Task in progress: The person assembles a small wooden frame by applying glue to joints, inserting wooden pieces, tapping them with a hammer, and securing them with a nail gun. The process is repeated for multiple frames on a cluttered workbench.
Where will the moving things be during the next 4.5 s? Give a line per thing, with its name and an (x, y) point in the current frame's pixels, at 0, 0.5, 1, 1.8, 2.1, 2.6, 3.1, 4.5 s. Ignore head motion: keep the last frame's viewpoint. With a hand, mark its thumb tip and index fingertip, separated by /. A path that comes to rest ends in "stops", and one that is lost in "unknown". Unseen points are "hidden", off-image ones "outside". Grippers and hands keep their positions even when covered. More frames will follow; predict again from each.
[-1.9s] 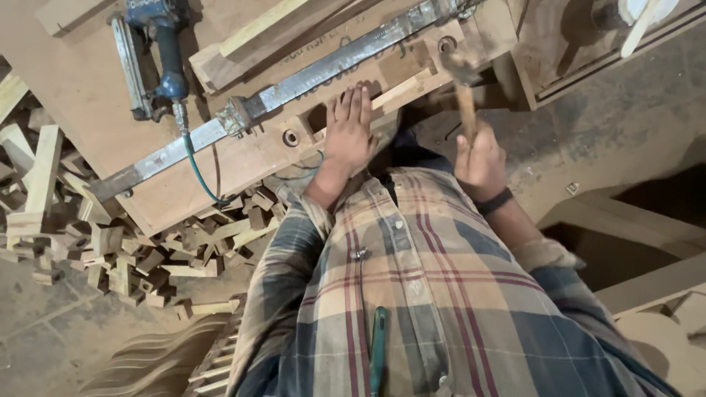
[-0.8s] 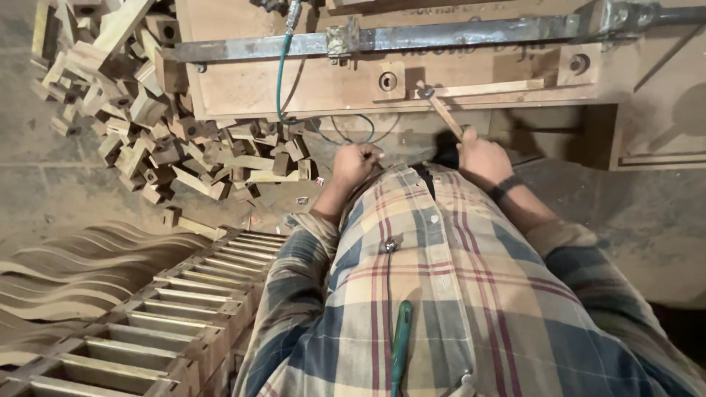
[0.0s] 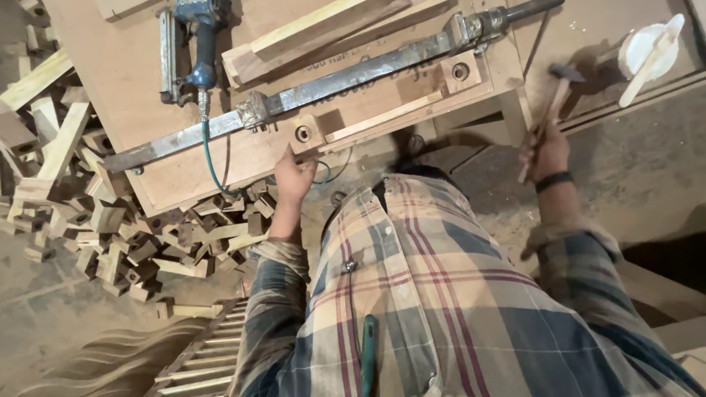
wooden-handled hammer: (550, 108) (520, 85) (508, 86) outside stops
wooden frame with two end blocks: (383, 114) (376, 119) (376, 118) (381, 110) (382, 114) (366, 86) (364, 62) (356, 61)
wooden slat with pale strip on top: (314, 24) (314, 24) (314, 24) (314, 24) (314, 24) (314, 24) (314, 24) (372, 106)
left hand: (314, 157)/(297, 141) (307, 153)/(295, 150) (312, 154)/(299, 150) (321, 141)/(297, 137) (308, 144)/(299, 141) (302, 129)/(275, 123) (292, 112)/(278, 100) (316, 124)/(317, 140)
right hand: (534, 118)/(520, 129) (503, 111)/(498, 128) (504, 118)/(505, 133) (493, 31)/(490, 31) (450, 113)/(463, 91) (446, 87)/(464, 41) (440, 62)/(438, 25) (447, 114)/(448, 99)

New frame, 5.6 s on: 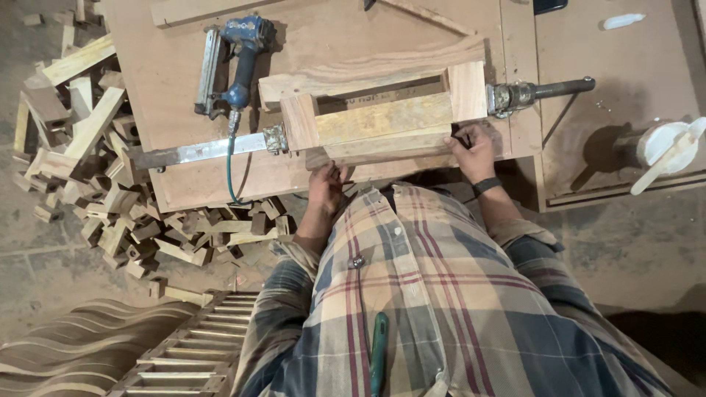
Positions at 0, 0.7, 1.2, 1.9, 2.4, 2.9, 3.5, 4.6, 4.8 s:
left hand: (331, 156)/(331, 153) (331, 161)/(330, 162) (330, 156)/(329, 157) (327, 164)/(327, 165) (333, 163)/(327, 160) (336, 154)/(337, 159) (352, 171)/(328, 138) (326, 140)/(317, 98) (388, 128)/(394, 91)
right hand: (444, 136)/(455, 136) (444, 139)/(453, 134) (442, 139)/(449, 133) (439, 140)/(450, 140) (442, 150)/(458, 133) (458, 143)/(454, 99) (465, 137)/(455, 103) (454, 145)/(440, 85) (449, 141)/(435, 84)

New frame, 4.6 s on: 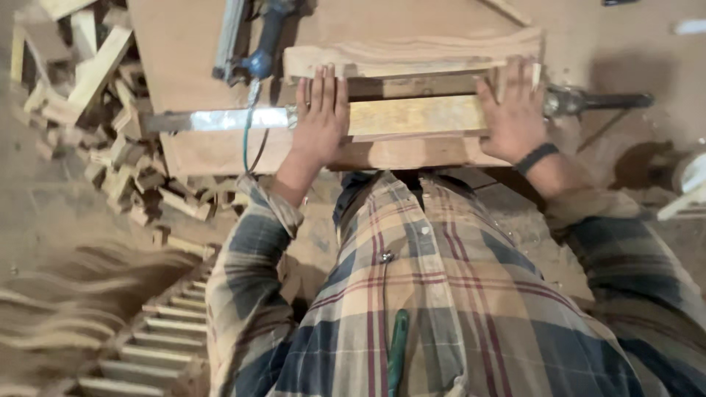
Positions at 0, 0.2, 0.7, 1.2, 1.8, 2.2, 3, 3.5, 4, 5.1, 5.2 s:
wooden-handled hammer: (507, 12) (507, 12) (507, 12) (507, 12) (507, 12) (507, 12) (507, 12) (507, 12) (507, 12) outside outside
wooden frame with two end blocks: (417, 115) (409, 112) (402, 114) (400, 112) (403, 117) (404, 117) (403, 121) (405, 119) (400, 121) (420, 102) (421, 103)
bar clamp screw with crank handle: (623, 107) (623, 107) (618, 109) (640, 93) (652, 103) (623, 97) (638, 102) (617, 118) (623, 121) (635, 101) (636, 99)
left hand: (349, 122)/(346, 76) (417, 117)/(430, 80) (429, 127)/(446, 81) (418, 129)/(441, 80) (424, 132)/(446, 82) (427, 135)/(447, 82) (423, 133)/(445, 83) (431, 136)/(446, 82) (436, 140)/(444, 85) (449, 126)/(450, 77) (451, 127)/(452, 76)
right hand: (482, 142)/(479, 76) (477, 136)/(474, 74) (581, 130)/(591, 124) (675, 24)/(668, 24) (702, 142)/(699, 138) (616, 9)/(602, 18) (683, 0)/outside (616, 88)/(603, 87) outside/(683, 147) outside (524, 29)/(536, 28)

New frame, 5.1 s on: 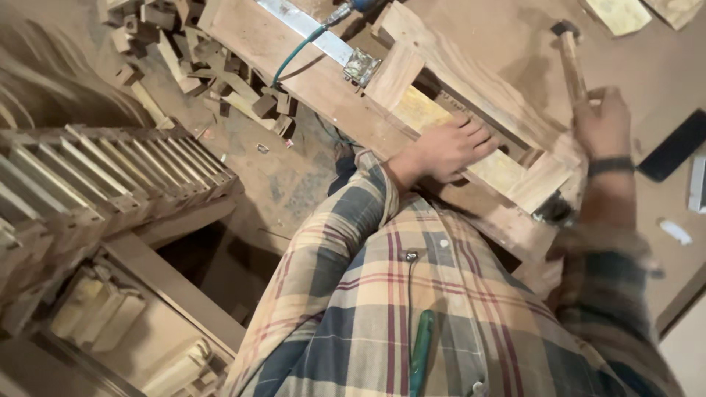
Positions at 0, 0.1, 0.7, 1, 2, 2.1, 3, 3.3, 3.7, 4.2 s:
wooden-handled hammer: (574, 72) (589, 92) (536, 291) (466, 209) (401, 229) (416, 251) (412, 203) (413, 232) (405, 254) (433, 201)
wooden frame with two end blocks: (458, 140) (457, 141) (448, 150) (445, 147) (451, 150) (455, 153) (435, 152) (440, 149) (449, 158) (454, 159)
left hand: (464, 176)/(496, 139) (465, 178)/(498, 139) (442, 181)/(492, 130) (391, 145)/(434, 77) (383, 128)/(425, 98) (395, 136)/(442, 111) (390, 138)/(444, 113) (392, 135)/(442, 111) (392, 135)/(442, 110) (393, 138)/(448, 113)
right hand: (581, 96)/(592, 94) (574, 147)/(582, 153) (483, 258)/(502, 270) (436, 241)/(449, 250) (382, 237)/(382, 236) (402, 241)/(398, 238) (421, 186)/(414, 176) (414, 211)/(411, 203) (418, 224)/(414, 216) (418, 185)/(414, 185)

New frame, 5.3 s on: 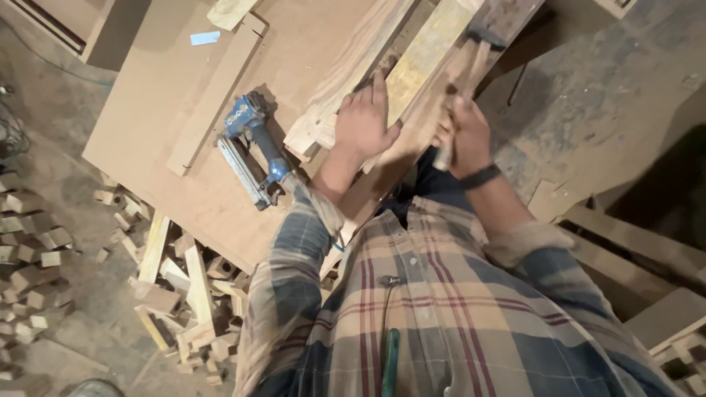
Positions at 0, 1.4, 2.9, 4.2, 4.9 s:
wooden-handled hammer: (472, 79) outside (360, 50) outside (318, 7)
wooden frame with two end blocks: (425, 55) (412, 75) (403, 58) stops
blue pneumatic nail gun: (254, 143) (254, 143) (254, 143) (254, 143) (259, 129)
left hand: (397, 124)/(374, 72) (464, 37)/(392, 30) (384, 125)/(338, 147) (391, 125)/(333, 121) (286, 116)/(259, 123)
right hand: (456, 98)/(449, 106) outside (387, 20)/(386, 7) outside (437, 75)/(432, 60)

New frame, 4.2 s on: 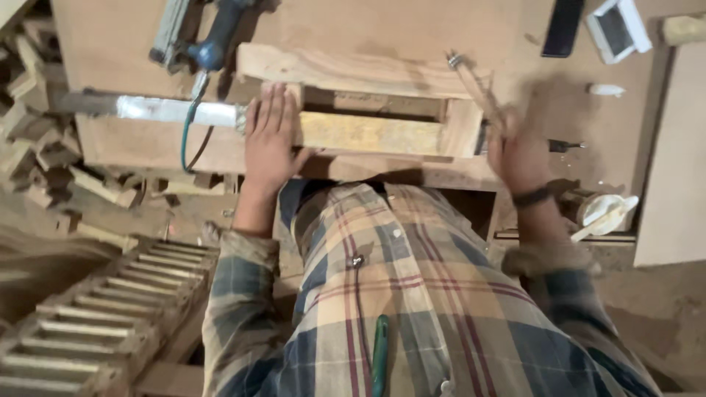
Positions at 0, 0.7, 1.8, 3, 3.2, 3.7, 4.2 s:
wooden-handled hammer: (478, 93) (371, 16) stops
blue pneumatic nail gun: (204, 31) (211, 14) (327, 156) (443, 173) (479, 189) (475, 165) (473, 169)
left hand: (316, 146)/(285, 90) (256, 38)/(230, 9) (361, 171)/(377, 154) (330, 166)/(331, 138) (319, 161)/(309, 117) (315, 159)/(309, 116) (318, 154)/(310, 114)
right hand: (492, 126)/(504, 107) (367, 166)/(377, 155) (340, 160)/(360, 171) (446, 164)/(451, 183) (485, 184)/(482, 198) (476, 150)/(474, 177) (479, 158)/(477, 176)

